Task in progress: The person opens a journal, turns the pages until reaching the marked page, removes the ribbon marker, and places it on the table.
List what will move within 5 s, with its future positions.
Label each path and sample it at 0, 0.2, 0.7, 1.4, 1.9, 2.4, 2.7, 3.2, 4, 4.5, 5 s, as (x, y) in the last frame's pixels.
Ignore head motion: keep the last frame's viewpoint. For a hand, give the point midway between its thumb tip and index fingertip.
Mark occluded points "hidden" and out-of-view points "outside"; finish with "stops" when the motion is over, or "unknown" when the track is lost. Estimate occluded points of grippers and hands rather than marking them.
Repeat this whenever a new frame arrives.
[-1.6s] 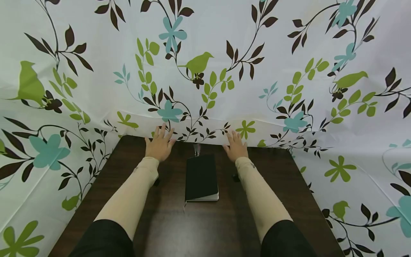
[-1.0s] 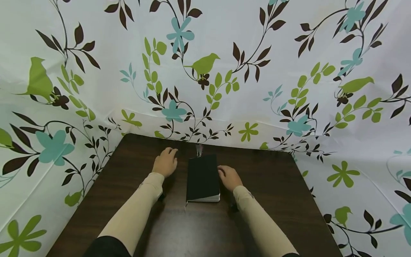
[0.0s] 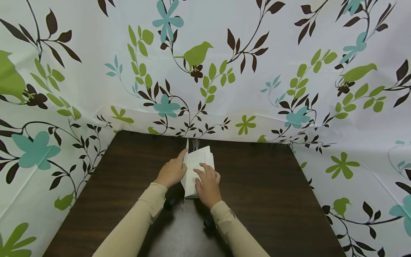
black journal with white pages: (196, 172) (193, 171) (186, 171) (187, 171) (187, 171) (188, 171) (189, 170) (187, 172) stops
left hand: (183, 158) (179, 164) (165, 168) (166, 168) (168, 168) (168, 165) (166, 166) (164, 168) (166, 174) stops
right hand: (193, 176) (201, 177) (210, 177) (208, 179) (203, 180) (179, 183) (174, 191) (191, 189) (209, 187) (207, 187) (194, 180)

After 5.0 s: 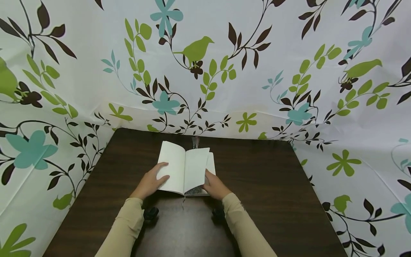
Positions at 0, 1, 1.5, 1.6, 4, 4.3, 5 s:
pale bookmark with blue patterned ends: hidden (192, 173) (192, 173) (192, 173) (290, 173) (293, 176) (293, 176)
left hand: (165, 171) (159, 165) (156, 166) (156, 166) (157, 168) stops
right hand: (194, 178) (193, 173) (196, 173) (195, 174) (291, 179) (276, 177) (209, 187)

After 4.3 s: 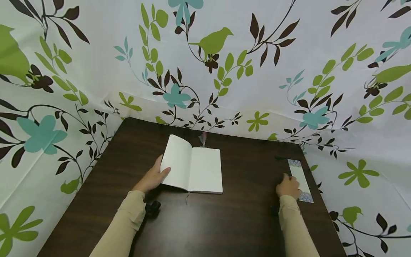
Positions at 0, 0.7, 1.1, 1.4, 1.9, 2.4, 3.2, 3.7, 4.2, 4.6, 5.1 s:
right hand: (284, 181) (214, 185) (214, 184) (215, 179) (211, 172) (186, 182) (185, 188) (204, 183) (213, 184) stops

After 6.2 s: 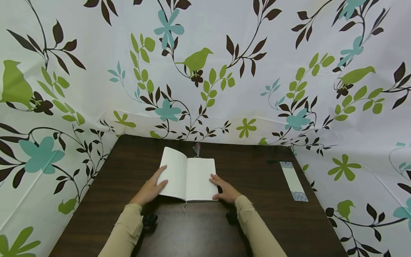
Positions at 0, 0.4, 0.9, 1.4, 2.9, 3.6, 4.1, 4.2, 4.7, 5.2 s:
right hand: (209, 191) (209, 191) (209, 191) (208, 188) (178, 198) (195, 192) (208, 191) stops

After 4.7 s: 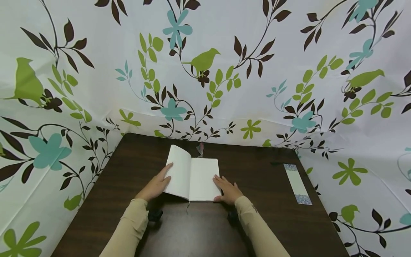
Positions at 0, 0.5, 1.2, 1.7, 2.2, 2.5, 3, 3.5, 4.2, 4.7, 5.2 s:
right hand: (212, 191) (212, 191) (210, 188) (207, 181) (187, 191) (183, 198) (194, 193) (209, 190) (213, 192) stops

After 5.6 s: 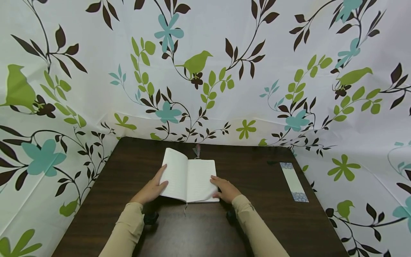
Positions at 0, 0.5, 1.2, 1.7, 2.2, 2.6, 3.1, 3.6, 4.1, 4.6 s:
right hand: (209, 191) (209, 190) (208, 181) (194, 184) (180, 194) (183, 194) (202, 192) (211, 192) (210, 191) (210, 184)

